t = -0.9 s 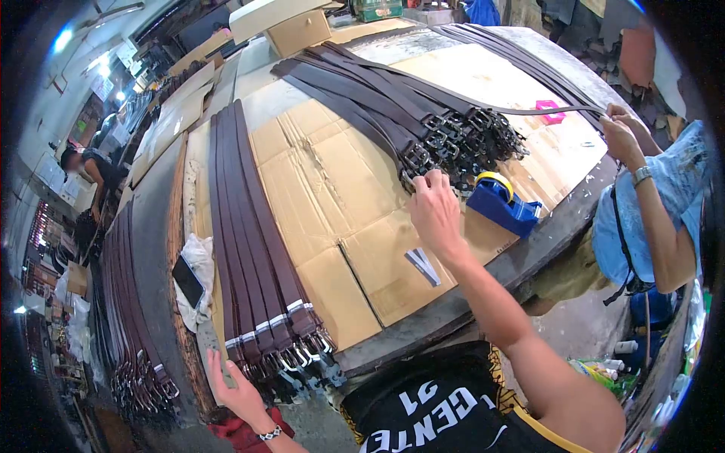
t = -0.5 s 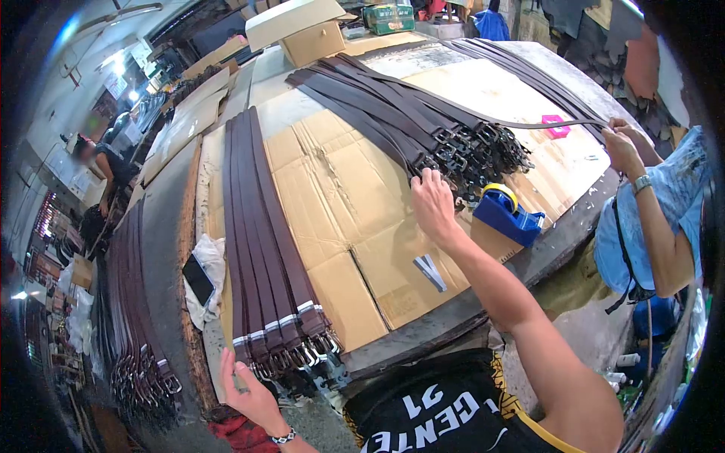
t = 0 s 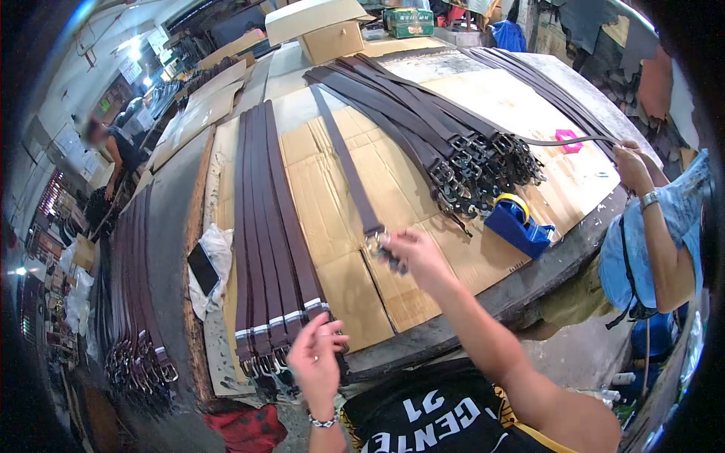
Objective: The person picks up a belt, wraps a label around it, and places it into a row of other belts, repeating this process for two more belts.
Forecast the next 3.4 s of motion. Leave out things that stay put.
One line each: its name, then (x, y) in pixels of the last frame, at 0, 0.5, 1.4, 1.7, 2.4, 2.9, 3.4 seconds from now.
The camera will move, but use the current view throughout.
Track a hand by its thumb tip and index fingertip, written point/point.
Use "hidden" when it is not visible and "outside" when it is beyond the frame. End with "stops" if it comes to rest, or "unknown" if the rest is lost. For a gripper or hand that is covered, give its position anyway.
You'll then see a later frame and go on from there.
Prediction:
dark brown leather belt: (344, 159) (354, 197) (357, 216) (357, 219) (355, 232) (353, 248) (354, 252)
gray and white label strip: (437, 278) (437, 278) (434, 273) (432, 274) (413, 287) (380, 335) (375, 340)
left hand: (323, 327)/(324, 315) (393, 292)/(406, 295) (377, 315)/(385, 314) (377, 321)/(386, 320) (374, 331)/(381, 327) (372, 345)/(376, 336) (374, 343)/(380, 337)
right hand: (383, 239)/(388, 245) (414, 322)/(413, 319) (443, 285)/(454, 282) (443, 284)/(453, 280) (422, 301)/(417, 292) (393, 331)/(389, 322) (388, 337)/(388, 323)

